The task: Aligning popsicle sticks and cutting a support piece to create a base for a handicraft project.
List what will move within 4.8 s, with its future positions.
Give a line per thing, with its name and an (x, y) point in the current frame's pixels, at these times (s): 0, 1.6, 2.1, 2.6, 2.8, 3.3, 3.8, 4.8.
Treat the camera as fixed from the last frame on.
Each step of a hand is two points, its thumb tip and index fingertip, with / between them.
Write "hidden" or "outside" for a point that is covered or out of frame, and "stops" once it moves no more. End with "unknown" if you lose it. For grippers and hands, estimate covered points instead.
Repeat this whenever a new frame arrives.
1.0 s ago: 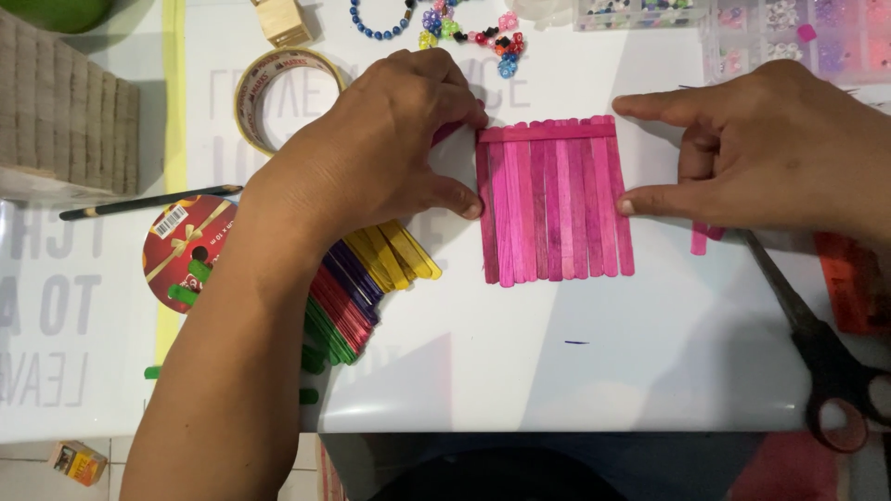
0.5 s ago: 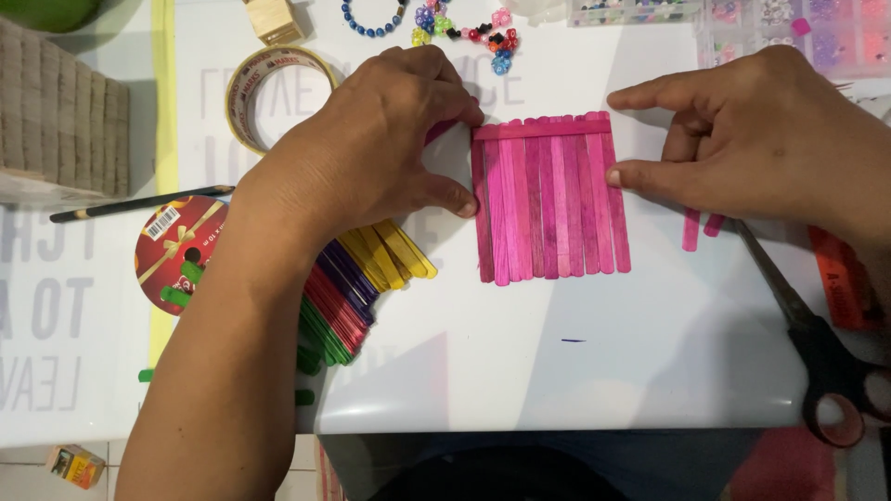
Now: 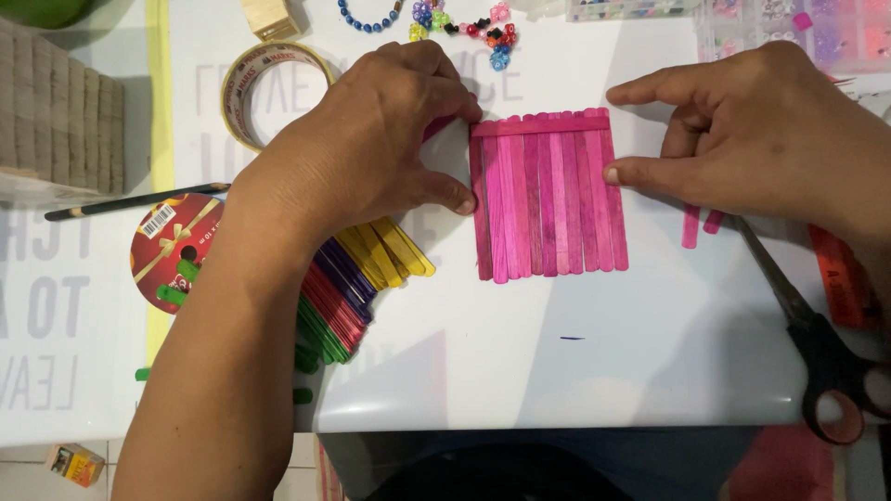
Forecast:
row of pink popsicle sticks: (548, 199) (572, 194) (577, 217) (550, 197) stops
left hand: (465, 215)/(475, 126) (591, 296)/(595, 211) (594, 303)/(611, 183) (381, 8)/(364, 32) (407, 45)/(406, 31) (450, 104)/(457, 96) (474, 120)/(462, 113) (473, 121)/(479, 120)
right hand: (625, 178)/(620, 109) (620, 180)/(614, 108) (617, 174)/(613, 106) (672, 70)/(661, 42) (701, 35)/(687, 42) (635, 92)/(635, 53) (612, 125)/(615, 89) (611, 121)/(603, 101)

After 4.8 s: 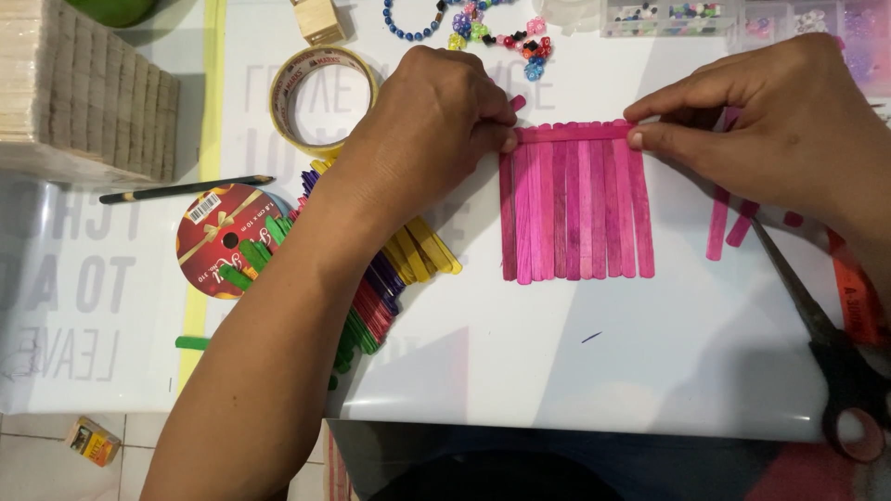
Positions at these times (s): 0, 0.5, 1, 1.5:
left hand: (505, 129)/(510, 129) (500, 144)/(498, 115) (496, 149)/(502, 122) (513, 132)/(509, 132)
right hand: (639, 135)/(632, 115) (655, 175)/(647, 96) (651, 173)/(640, 111) (638, 133)/(638, 125)

